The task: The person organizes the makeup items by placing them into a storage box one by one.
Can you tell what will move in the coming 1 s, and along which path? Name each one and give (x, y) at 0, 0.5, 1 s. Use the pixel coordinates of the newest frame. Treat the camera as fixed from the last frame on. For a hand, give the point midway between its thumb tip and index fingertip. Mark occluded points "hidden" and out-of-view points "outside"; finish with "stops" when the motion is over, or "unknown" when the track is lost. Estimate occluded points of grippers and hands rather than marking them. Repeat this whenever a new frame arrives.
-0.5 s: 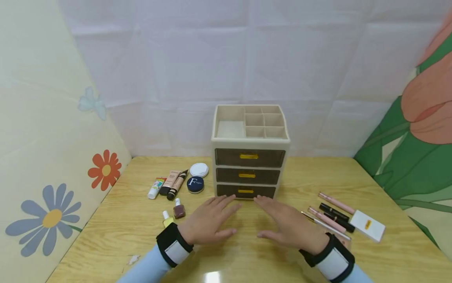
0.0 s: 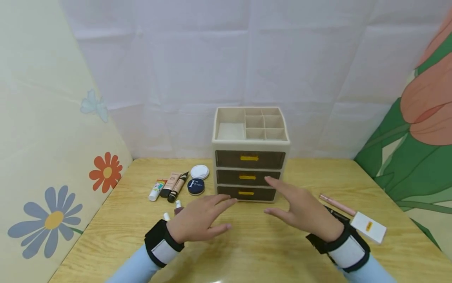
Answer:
left hand: (245, 212) (220, 188) (193, 169)
right hand: (275, 195) (292, 156) (297, 130)

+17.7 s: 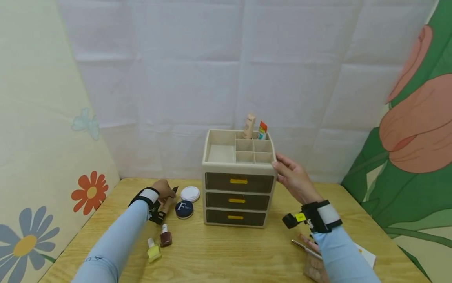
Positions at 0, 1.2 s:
beige and black foundation tube: (167, 204) (192, 118)
left hand: (182, 197) (201, 107)

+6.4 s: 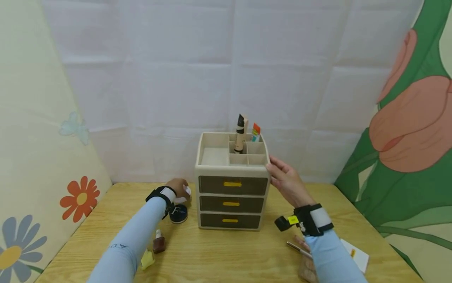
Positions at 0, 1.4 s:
round white compact: (185, 193) (189, 131)
left hand: (197, 193) (206, 133)

